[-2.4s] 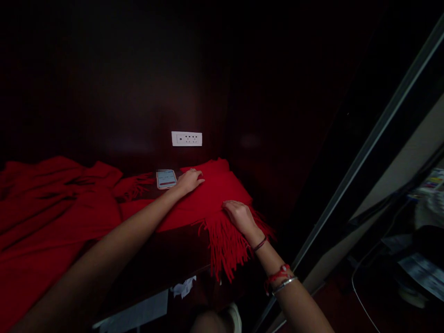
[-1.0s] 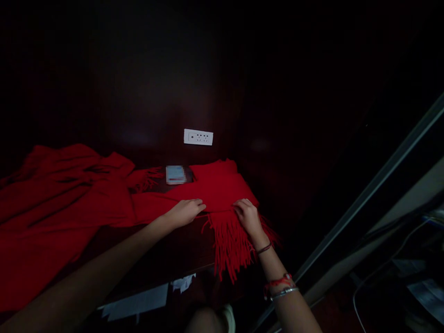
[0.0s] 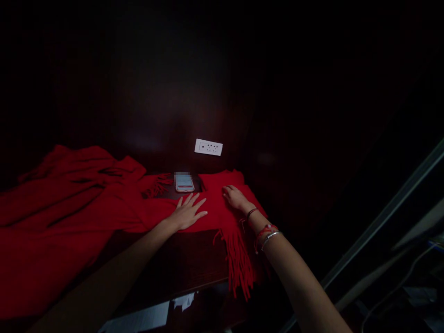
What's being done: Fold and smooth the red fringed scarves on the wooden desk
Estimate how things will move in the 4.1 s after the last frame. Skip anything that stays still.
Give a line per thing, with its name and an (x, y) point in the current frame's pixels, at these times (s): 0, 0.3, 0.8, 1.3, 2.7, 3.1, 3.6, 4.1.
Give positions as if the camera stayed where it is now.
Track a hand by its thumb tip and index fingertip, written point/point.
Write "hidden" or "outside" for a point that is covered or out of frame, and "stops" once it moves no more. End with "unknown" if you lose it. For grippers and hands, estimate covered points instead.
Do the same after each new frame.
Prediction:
long red fringed scarf: (189, 215) (187, 213) (189, 213) (190, 211) (176, 214) (171, 214) (170, 217) (168, 212)
left hand: (206, 213)/(205, 200) (202, 215)/(198, 196) (195, 214)/(186, 197) (208, 229)/(213, 217) (148, 198)/(149, 191) (147, 202)/(148, 200) (160, 206)/(159, 212) (156, 193)/(153, 200)
right hand: (224, 195)/(223, 189) (227, 184)/(226, 187) (226, 186)/(226, 186) (233, 211)/(231, 203) (232, 224)/(230, 225) (204, 203)/(204, 204) (198, 193)/(196, 193) (203, 190)/(201, 190)

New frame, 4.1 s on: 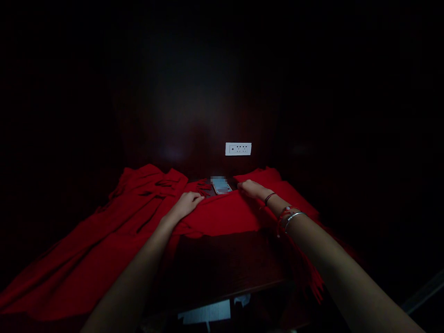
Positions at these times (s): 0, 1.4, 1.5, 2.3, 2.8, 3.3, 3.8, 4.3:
long red fringed scarf: (216, 215) (236, 212) (237, 211) (240, 210) (233, 210) (232, 220) stops
left hand: (205, 199)/(203, 204) (237, 238)/(243, 224) (236, 237)/(243, 224) (235, 238)/(242, 229) (242, 234)/(247, 232) (243, 203)/(239, 203) (239, 192)/(236, 196) (252, 200)/(246, 201)
right hand: (243, 191)/(241, 192) (259, 210)/(255, 203) (260, 208)/(256, 203) (286, 224)/(276, 216) (266, 227)/(264, 226) (260, 231)/(258, 230) (269, 229)/(262, 223) (271, 229)/(261, 221)

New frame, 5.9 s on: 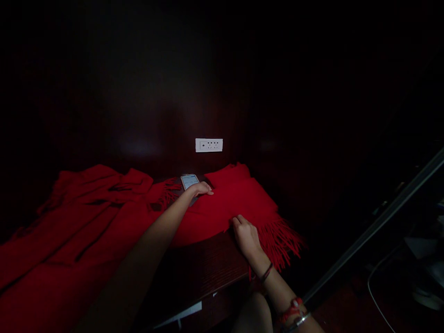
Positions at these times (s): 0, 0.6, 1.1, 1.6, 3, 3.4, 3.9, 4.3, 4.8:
long red fringed scarf: (201, 220) (203, 219) (200, 220) (203, 222) (204, 219) (206, 216) (215, 220) stops
right hand: (236, 226)/(233, 226) (234, 225)/(230, 221) (228, 225)/(227, 225) (241, 220)/(237, 218) (235, 223)/(230, 214) (239, 217)/(231, 204) (270, 197)/(261, 192) (278, 205)/(270, 200) (278, 207)/(269, 201)

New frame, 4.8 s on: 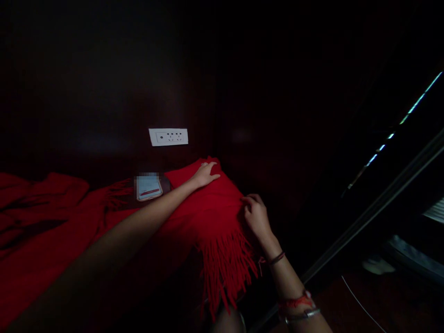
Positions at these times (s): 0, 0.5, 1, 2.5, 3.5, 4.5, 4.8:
long red fringed scarf: (173, 231) (147, 245) (140, 250) (146, 257) (153, 260) (152, 254) (152, 249)
left hand: (218, 177)/(216, 166) (126, 234)/(131, 209) (88, 229)/(99, 214) (152, 230)/(155, 221) (179, 221)/(175, 223) (162, 218)/(165, 217) (150, 216)/(156, 215)
right hand: (248, 206)/(239, 201) (205, 219)/(197, 206) (212, 215)/(205, 204) (211, 187)/(203, 183) (220, 183)/(217, 184) (221, 181)/(220, 181) (221, 169)/(217, 169)

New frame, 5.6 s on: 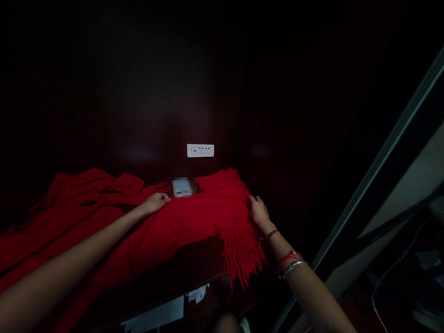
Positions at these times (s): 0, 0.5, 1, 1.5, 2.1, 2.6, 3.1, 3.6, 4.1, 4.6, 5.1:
long red fringed scarf: (179, 222) (191, 230) (198, 231) (198, 229) (189, 224) (188, 234) (190, 236) (189, 237) (189, 226) (188, 229) (191, 230)
left hand: (171, 201)/(169, 205) (237, 185)/(234, 183) (243, 182)/(243, 178) (242, 182)/(245, 182) (217, 193)/(214, 193) (219, 199)/(221, 202) (218, 202)/(218, 204) (217, 203)/(218, 204) (213, 185)/(216, 186) (216, 191)/(214, 194) (215, 191)/(215, 193)
right hand: (254, 205)/(248, 197) (255, 202)/(252, 197) (261, 207)/(258, 200) (260, 205)/(259, 197) (238, 204)/(239, 197) (236, 189)/(234, 191) (233, 190)/(232, 192) (231, 192)/(231, 194) (231, 185)/(228, 182) (232, 185)/(232, 187) (237, 185)/(238, 186)

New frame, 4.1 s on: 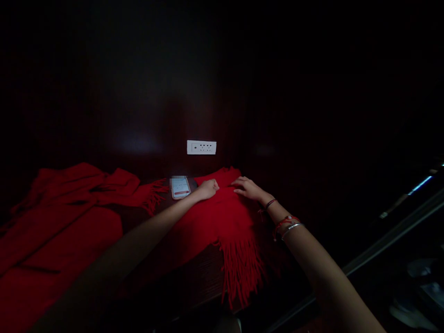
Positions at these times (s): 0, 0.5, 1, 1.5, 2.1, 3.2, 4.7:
long red fringed scarf: (187, 233) (187, 234) (189, 235) (190, 233) (178, 229) (176, 228) (147, 237)
left hand: (215, 189)/(218, 190) (217, 194)/(215, 197) (216, 193)/(216, 196) (215, 191)/(215, 189) (211, 233)/(217, 227) (149, 242)/(167, 234) (4, 236)/outside
right hand: (234, 191)/(231, 186) (234, 188)/(234, 190) (240, 189)/(240, 189) (244, 187)/(242, 187) (260, 215)/(258, 209) (234, 230)/(227, 222) (221, 231)/(216, 227)

